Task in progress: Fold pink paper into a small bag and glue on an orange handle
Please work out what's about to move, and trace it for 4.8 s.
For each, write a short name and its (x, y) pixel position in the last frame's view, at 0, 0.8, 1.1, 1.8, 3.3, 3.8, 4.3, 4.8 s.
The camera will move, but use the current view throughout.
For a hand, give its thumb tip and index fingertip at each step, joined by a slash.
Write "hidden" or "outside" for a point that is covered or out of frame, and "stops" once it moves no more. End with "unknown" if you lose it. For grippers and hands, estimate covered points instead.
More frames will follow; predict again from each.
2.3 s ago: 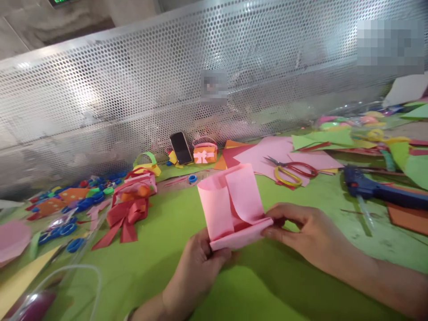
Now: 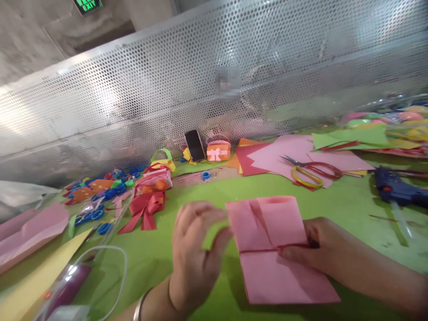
folded pink paper: (276, 250) (279, 254) (279, 257) (282, 260) (276, 255) (284, 267) (285, 268) (296, 268)
left hand: (228, 221)/(230, 218) (298, 315)/(297, 289) (303, 320)/(301, 289) outside/(298, 296) (293, 309)/(286, 260) (289, 302)/(263, 258) (293, 302)/(278, 239) (311, 307)/(292, 257)
right hand: (277, 255)/(288, 264) (278, 224)/(298, 238) (273, 207)/(284, 208) (234, 209)/(241, 207) (277, 199)/(275, 205) (272, 220)/(269, 222) (265, 222)/(268, 209) (268, 222)/(271, 213)

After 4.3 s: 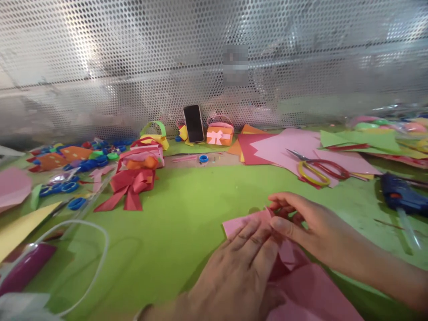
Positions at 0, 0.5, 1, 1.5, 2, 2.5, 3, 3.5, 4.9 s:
folded pink paper: (284, 266) (296, 266) (295, 268) (297, 266) (296, 267) (294, 266) (293, 266) (294, 268) (265, 248)
left hand: (289, 301)/(279, 235) (310, 309)/(292, 255) (289, 285)/(279, 257) (285, 278)/(277, 247) (283, 274)/(275, 253) (282, 271)/(276, 256) (283, 273)/(275, 258) (275, 264)/(281, 246) (268, 270)/(268, 260)
right hand: (268, 217)/(268, 202) (271, 216)/(271, 206) (281, 224)/(276, 205) (286, 230)/(282, 208) (297, 222)/(283, 210) (282, 220)/(278, 218) (279, 223)/(278, 212) (274, 223)/(272, 209) (286, 227)/(294, 232)

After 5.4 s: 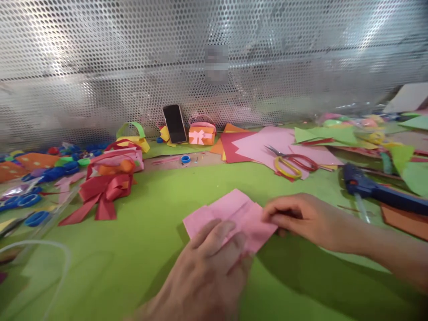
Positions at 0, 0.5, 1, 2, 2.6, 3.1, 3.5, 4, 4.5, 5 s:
folded pink paper: (233, 226) (230, 221) (229, 221) (227, 220) (224, 216) (224, 216) (224, 217) (228, 218) (238, 210) (240, 211)
left hand: (254, 274)/(257, 258) (243, 254)/(253, 249) (240, 251)/(254, 249) (239, 252)/(250, 247) (258, 263)/(255, 234) (254, 263)/(257, 232) (254, 254)/(255, 239) (254, 248)/(255, 244) (223, 230)/(228, 229) (247, 251)/(244, 237)
right hand: (269, 222)/(263, 225) (271, 235)/(269, 239) (259, 227)/(269, 233) (253, 220)/(263, 226) (252, 211)/(263, 222) (259, 219)/(264, 224) (258, 222)/(264, 224) (277, 188)/(268, 191) (273, 207)/(255, 216) (267, 227)/(264, 239)

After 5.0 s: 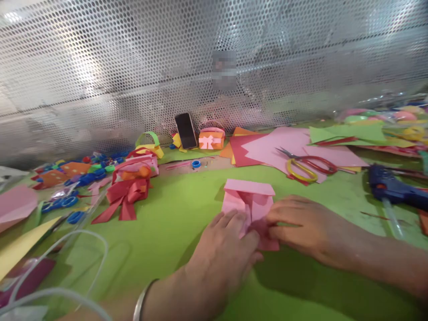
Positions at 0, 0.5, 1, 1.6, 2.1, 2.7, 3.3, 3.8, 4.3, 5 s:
left hand: (257, 255)/(254, 241) (271, 279)/(258, 243) (276, 295)/(258, 245) (282, 291)/(259, 243) (276, 299)/(256, 253) (287, 302)/(259, 246) (285, 298)/(263, 248) (285, 301)/(261, 267) (277, 286)/(263, 247) (275, 285)/(258, 251)
right hand: (277, 231)/(274, 243) (268, 234)/(271, 240) (259, 227)/(271, 234) (258, 231)/(270, 241) (259, 229)/(272, 237) (255, 231)/(272, 239) (257, 232)/(272, 237) (275, 221)/(277, 226) (293, 254)/(278, 260) (301, 248)/(276, 250)

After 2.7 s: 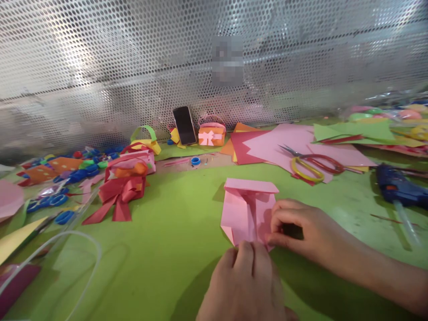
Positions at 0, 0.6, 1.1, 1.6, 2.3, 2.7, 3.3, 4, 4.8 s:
folded pink paper: (249, 214) (248, 212) (251, 213) (250, 212) (250, 214) (254, 218) (266, 233) (313, 304) (326, 295)
left hand: (293, 310)/(263, 249) (291, 306)/(267, 251) (291, 309)/(264, 271) (283, 293)/(267, 250) (281, 291)/(261, 254) (238, 236)/(238, 237) (242, 251)/(241, 241) (290, 281)/(268, 261) (273, 247)/(269, 228)
right hand: (260, 234)/(277, 242) (261, 234)/(277, 240) (279, 222)/(282, 228) (300, 260)/(284, 265) (310, 253)/(283, 255) (303, 242)/(270, 243) (304, 282)/(299, 302) (299, 254)/(311, 280) (288, 220)/(334, 248)

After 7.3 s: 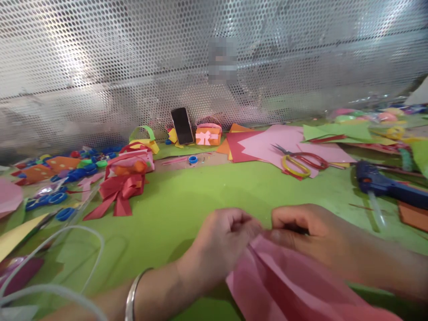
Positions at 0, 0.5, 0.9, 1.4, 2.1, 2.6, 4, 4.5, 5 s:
folded pink paper: (291, 285) (263, 257) (271, 252) (283, 253) (280, 255) (286, 270) (298, 266) (295, 278) (303, 276)
right hand: (262, 232)/(291, 245) (267, 218)/(279, 224) (267, 203)/(278, 215) (270, 198)/(273, 207) (269, 203)/(275, 209) (278, 225)/(262, 217) (288, 221)/(263, 225) (305, 250)/(270, 244) unknown

